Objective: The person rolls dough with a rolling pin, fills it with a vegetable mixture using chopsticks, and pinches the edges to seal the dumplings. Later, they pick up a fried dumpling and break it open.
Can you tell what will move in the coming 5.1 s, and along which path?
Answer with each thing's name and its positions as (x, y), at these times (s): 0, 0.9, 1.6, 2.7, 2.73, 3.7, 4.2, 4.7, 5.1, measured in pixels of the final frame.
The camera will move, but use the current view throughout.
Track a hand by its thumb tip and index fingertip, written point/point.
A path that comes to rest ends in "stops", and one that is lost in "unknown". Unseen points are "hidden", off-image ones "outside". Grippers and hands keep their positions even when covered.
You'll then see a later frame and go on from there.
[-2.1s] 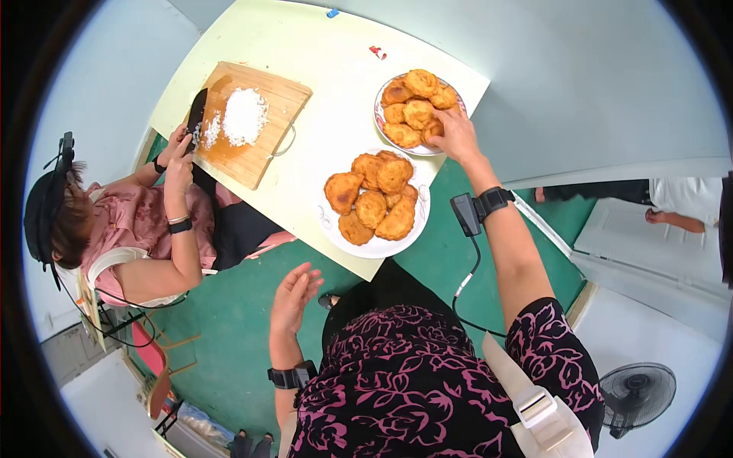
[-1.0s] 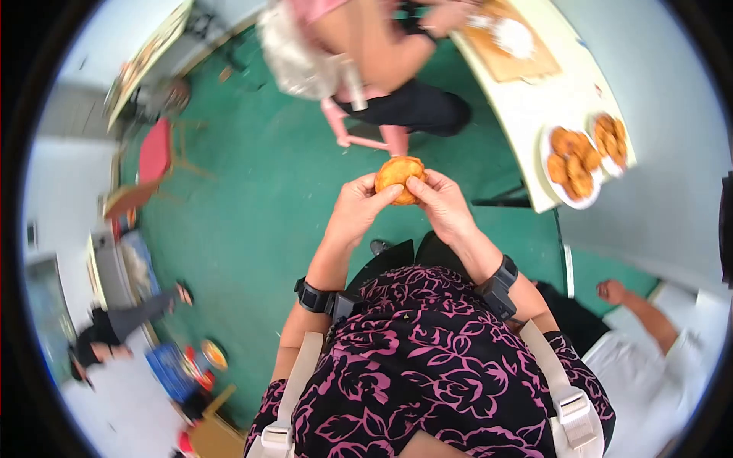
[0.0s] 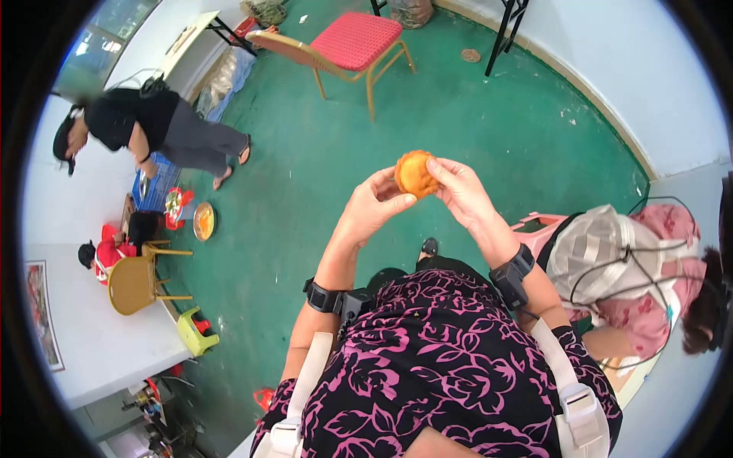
golden fried dumpling: (417, 174) outside outside outside outside outside outside outside outside
left hand: (412, 191)/(411, 176) outside outside outside outside outside outside outside outside
right hand: (430, 159)/(416, 161) outside outside outside outside outside outside outside outside

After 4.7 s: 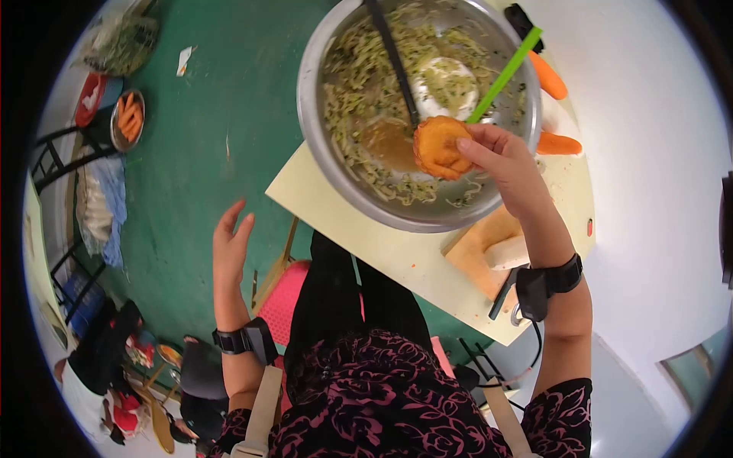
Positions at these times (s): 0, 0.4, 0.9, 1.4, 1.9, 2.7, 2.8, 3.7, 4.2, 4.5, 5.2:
golden fried dumpling: (443, 148) (642, 352) (546, 388) (470, 422) (457, 434) (473, 383) (473, 382) (471, 364) (468, 360) stops
left hand: (250, 217)/(242, 204) (253, 223)/(237, 204) (276, 241)/(261, 226) (282, 259)/(269, 242) (241, 274)/(222, 257) (391, 254)/(360, 265) (392, 255)/(361, 265) (395, 238)/(363, 236) (395, 233)/(368, 232) unknown
right hand: (464, 141)/(456, 137) (661, 343)/(641, 313) (544, 405)/(535, 395) (470, 430)/(462, 420) (458, 440)/(453, 428) (485, 390)/(481, 376) (484, 388)/(481, 376) (474, 374)/(478, 355) (460, 370)/(475, 349) stops

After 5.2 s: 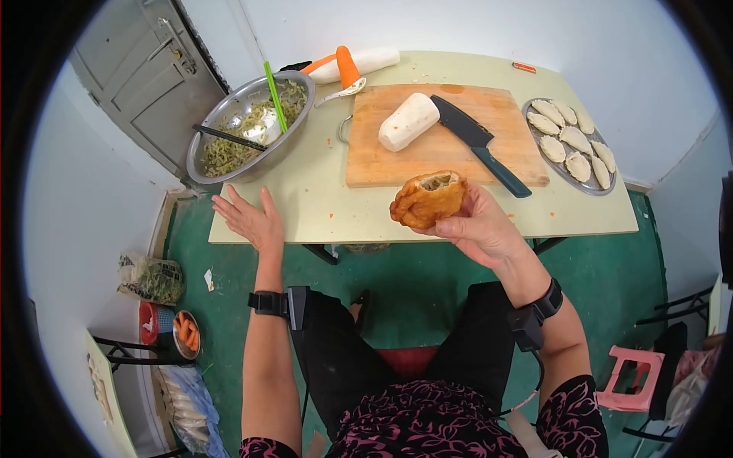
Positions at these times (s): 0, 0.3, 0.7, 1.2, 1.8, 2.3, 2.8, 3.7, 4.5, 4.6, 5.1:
golden fried dumpling: (428, 199) (425, 200) (434, 183) (428, 191) (412, 204) (264, 114) (256, 148) (243, 101) (431, 283) (423, 295) (391, 391)
right hand: (436, 226)/(422, 177) (431, 229)/(426, 179) (445, 201)/(428, 177) (431, 219)/(424, 176) (417, 232)/(406, 183) (263, 119)/(266, 106) (256, 147)/(254, 135) (250, 101)/(244, 92) (432, 296)/(440, 252) (428, 304)/(436, 265) (427, 380)/(421, 369)

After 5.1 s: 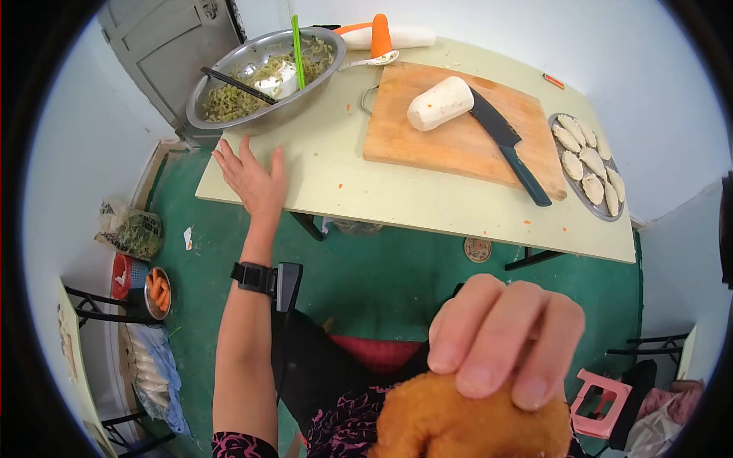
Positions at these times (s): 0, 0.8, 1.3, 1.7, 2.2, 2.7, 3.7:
golden fried dumpling: (472, 424) (460, 414) (443, 408) (492, 367) (527, 389) (540, 337) (511, 217)
right hand: (517, 406)/(520, 396) (551, 401)/(528, 411) (559, 356)/(525, 388) (551, 351)/(543, 374) (546, 387)/(545, 381) (539, 330)/(549, 279) (509, 240)/(518, 203)

